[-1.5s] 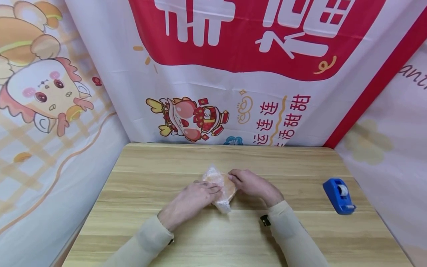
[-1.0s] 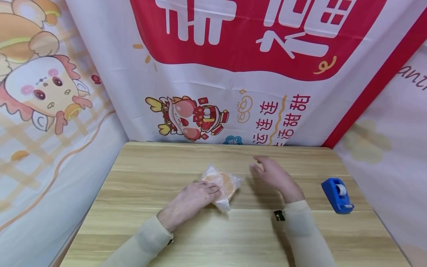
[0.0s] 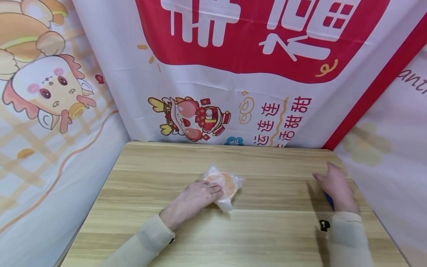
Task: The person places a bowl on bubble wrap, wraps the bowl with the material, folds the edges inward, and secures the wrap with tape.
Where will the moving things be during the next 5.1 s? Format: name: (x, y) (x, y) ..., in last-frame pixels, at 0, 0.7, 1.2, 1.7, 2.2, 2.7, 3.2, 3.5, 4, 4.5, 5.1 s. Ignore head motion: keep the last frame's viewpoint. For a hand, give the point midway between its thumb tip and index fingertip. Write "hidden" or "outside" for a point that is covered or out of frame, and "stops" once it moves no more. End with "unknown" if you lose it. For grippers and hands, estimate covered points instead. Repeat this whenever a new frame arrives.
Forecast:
blue tape dispenser: (330, 200) (336, 197) (316, 186) (295, 169) stops
right hand: (319, 168) (331, 188) (310, 177) (289, 165) (289, 162) (293, 164) (297, 171) (297, 174) (298, 175) (299, 173) (302, 171)

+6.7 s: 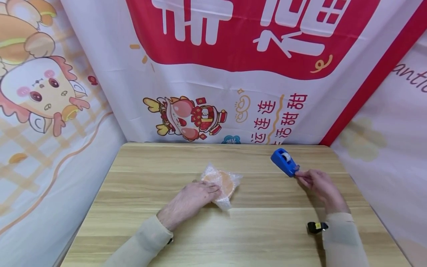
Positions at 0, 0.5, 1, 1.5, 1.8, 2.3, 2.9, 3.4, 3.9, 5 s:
strip of clear tape: hidden (302, 174) (298, 175) (298, 178) (286, 171) (263, 168) (237, 172) (225, 176) (218, 179) hidden
right hand: (299, 172) (302, 177) (299, 178) (298, 179) (287, 174) (263, 170) (239, 173) (225, 177) (218, 181) (220, 178)

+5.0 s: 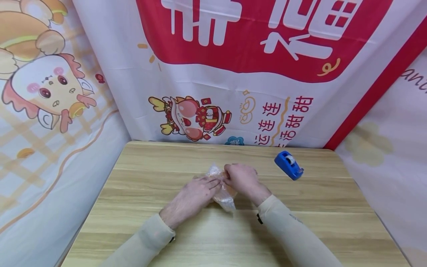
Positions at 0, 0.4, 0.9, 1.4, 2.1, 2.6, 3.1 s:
left hand: (215, 191) (216, 190) (214, 189) (218, 190) (219, 186) (224, 188) (223, 189)
right hand: (223, 179) (224, 178) (225, 177) (226, 176) (227, 172) (229, 172) (229, 175)

